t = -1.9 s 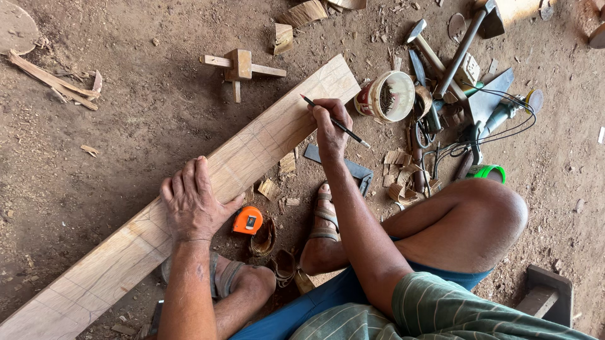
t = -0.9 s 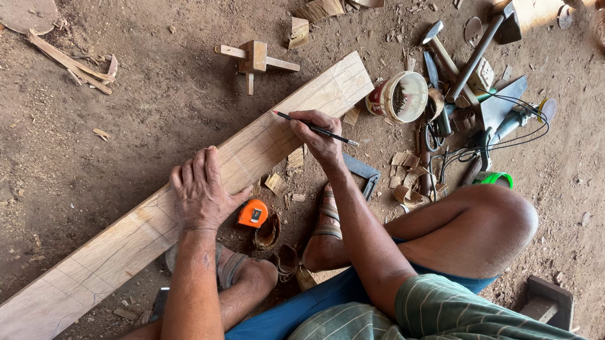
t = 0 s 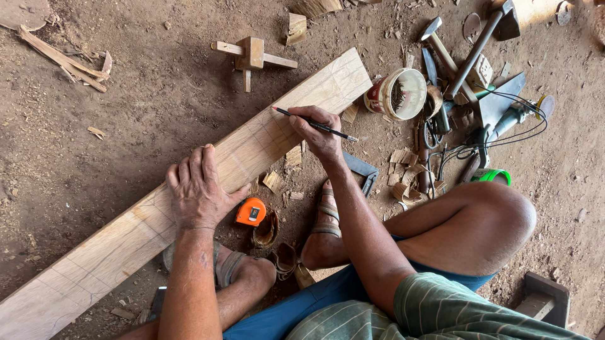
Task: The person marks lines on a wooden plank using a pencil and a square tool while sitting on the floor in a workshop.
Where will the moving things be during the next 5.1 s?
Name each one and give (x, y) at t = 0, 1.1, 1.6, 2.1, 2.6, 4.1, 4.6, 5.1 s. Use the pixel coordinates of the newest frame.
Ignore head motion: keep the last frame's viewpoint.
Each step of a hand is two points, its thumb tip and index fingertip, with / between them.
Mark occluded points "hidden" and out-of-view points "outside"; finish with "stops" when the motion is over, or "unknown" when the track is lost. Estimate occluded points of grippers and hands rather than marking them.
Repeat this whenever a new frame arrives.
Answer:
long pale wooden plank: (166, 217) (168, 212) (168, 211) (167, 214) (179, 201) (191, 182) stops
black pencil: (314, 124) (323, 124) (329, 120) (335, 115) (362, 110) (327, 116) (327, 116) (327, 123)
left hand: (247, 188)/(208, 144) (245, 187)/(207, 143) (245, 187)/(207, 143) (244, 188)/(206, 144) (264, 169)/(223, 119) (238, 188)/(202, 146) stops
right hand: (293, 119)/(292, 111) (300, 119)/(299, 113) (308, 114)/(306, 108) (315, 104)/(315, 98) (351, 92)/(347, 84) (307, 101)/(308, 96) (308, 100)/(308, 96) (309, 106)/(307, 104)

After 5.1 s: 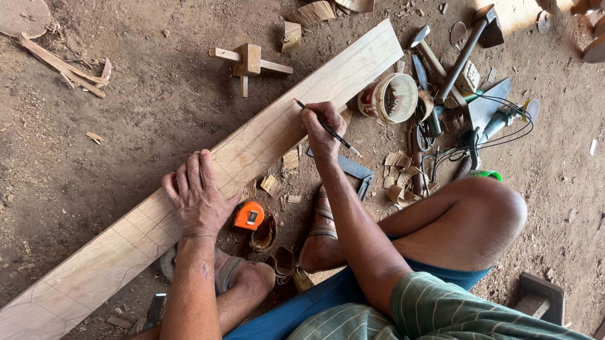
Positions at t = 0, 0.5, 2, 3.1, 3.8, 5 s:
long pale wooden plank: (195, 189) (197, 190) (260, 137) (260, 136) (259, 135) (278, 124)
black pencil: (327, 127) (313, 134) (273, 161) (265, 160) (264, 157) (274, 158)
left hand: (238, 191)/(203, 151) (239, 194)/(202, 151) (217, 217)/(171, 163) (230, 202)/(186, 152) (231, 200)/(186, 152) (236, 194)/(204, 142)
right hand: (308, 110)/(307, 108) (294, 119)/(293, 119) (245, 152)/(243, 148) (236, 157)/(237, 153) (235, 152)/(238, 148) (248, 146)/(247, 142)

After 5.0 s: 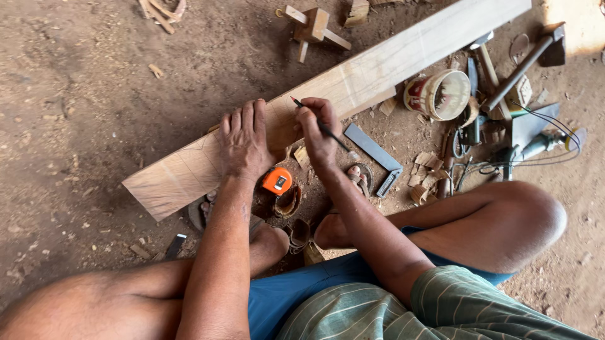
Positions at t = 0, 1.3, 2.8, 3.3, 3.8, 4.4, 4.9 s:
long pale wooden plank: (331, 96) (333, 98) (317, 107) (313, 108) (312, 108) stops
black pencil: (323, 127) (320, 139) (328, 121) (324, 120) (324, 120) (332, 120) (345, 112)
left hand: (275, 158)/(258, 100) (289, 148)/(268, 98) (267, 163)/(240, 103) stops
right hand: (302, 110)/(301, 106) (298, 117)/(303, 114) (309, 112)/(307, 105) (301, 113)/(302, 106) (304, 113)/(303, 106) (313, 110)/(311, 105) (329, 98)/(327, 95)

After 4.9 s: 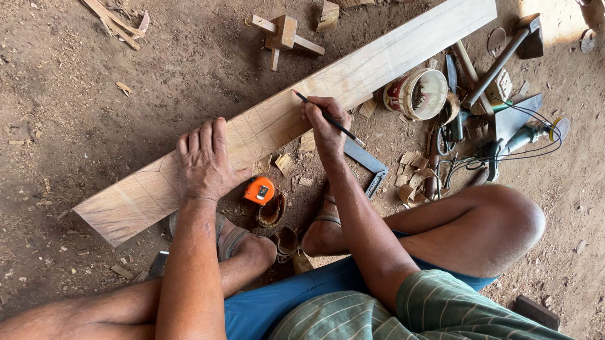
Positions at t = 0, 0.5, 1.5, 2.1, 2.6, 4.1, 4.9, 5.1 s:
long pale wooden plank: (289, 113) (292, 113) (288, 114) (289, 113) (288, 113) (348, 76) (342, 79) (342, 79)
black pencil: (327, 117) (304, 128) (312, 128) (321, 121) (333, 115) (328, 119) stops
left hand: (248, 170)/(218, 116) (249, 172)/(217, 116) (247, 170)/(217, 115) (248, 170)/(218, 116) (248, 170)/(218, 116) (234, 189)/(201, 128) (234, 185)/(202, 128) (233, 181)/(203, 127)
right hand: (309, 104)/(308, 101) (281, 122)/(282, 115) (291, 119)/(290, 115) (302, 109)/(301, 106) (318, 97)/(317, 93) (310, 104)/(311, 100) stops

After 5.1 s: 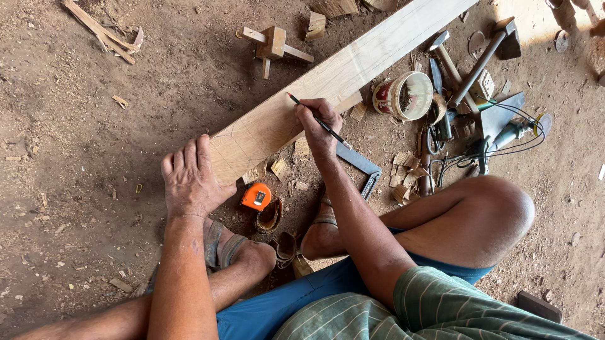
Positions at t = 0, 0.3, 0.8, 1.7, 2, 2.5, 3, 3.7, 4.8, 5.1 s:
long pale wooden plank: (333, 82) (335, 80) (339, 78) (337, 81) (331, 78) (304, 85) (323, 86) (323, 106) (299, 126) (296, 141)
black pencil: (320, 120) (316, 127) (283, 139) (317, 146) (325, 149) (313, 152) stops
wooden marking gauge: (271, 43) (271, 43) (271, 43) (271, 43) (271, 43) (271, 43) (271, 43) (271, 43) (199, 54) (72, 90)
thick brown wooden block: (340, 107) (340, 107) (340, 107) (340, 107) (340, 107) (257, 147) (227, 123) (234, 104) (186, 70) (186, 70)
left hand: (232, 184)/(201, 132) (230, 187)/(199, 131) (232, 188)/(200, 132) (241, 196)/(206, 129) (156, 192)/(120, 108) (165, 212)/(127, 155) (173, 183)/(151, 133) (175, 164)/(151, 105) (147, 211)/(133, 199) (149, 215)/(131, 205)
right hand: (303, 107)/(302, 104) (300, 112)/(299, 110) (262, 126)/(264, 126) (312, 134)/(307, 155) (310, 155)/(326, 154) (337, 103)/(335, 52) (328, 121)/(323, 60) (324, 99)/(314, 73) (187, 43)/(190, 31) (180, 114)/(151, 55)

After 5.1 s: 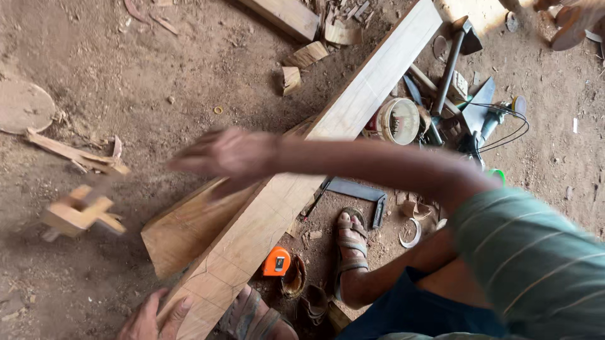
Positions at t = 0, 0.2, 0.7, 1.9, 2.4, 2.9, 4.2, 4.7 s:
long pale wooden plank: (302, 175) (305, 168) (304, 164) (281, 137) (270, 126) (246, 126) (250, 125) (253, 147)
wooden marking gauge: (78, 212) (77, 197) stops
metal try square: (359, 192) (359, 192) (359, 192) (359, 192) (359, 192) (359, 192) (376, 181) (372, 167)
left hand: (185, 299)/(161, 290) (191, 294)/(140, 270) (177, 250)/(148, 223) (216, 246)/(174, 194) (227, 234)/(195, 180) (185, 226)/(160, 151) (147, 265)/(112, 241) (179, 339)/(155, 307)
right hand: (201, 213)/(157, 165) (353, 146)/(302, 97) (336, 139)/(311, 112) (293, 137)/(269, 108) (293, 120)/(257, 96) (292, 118)/(256, 80) (387, 196)/(384, 184) (390, 193)/(392, 182)

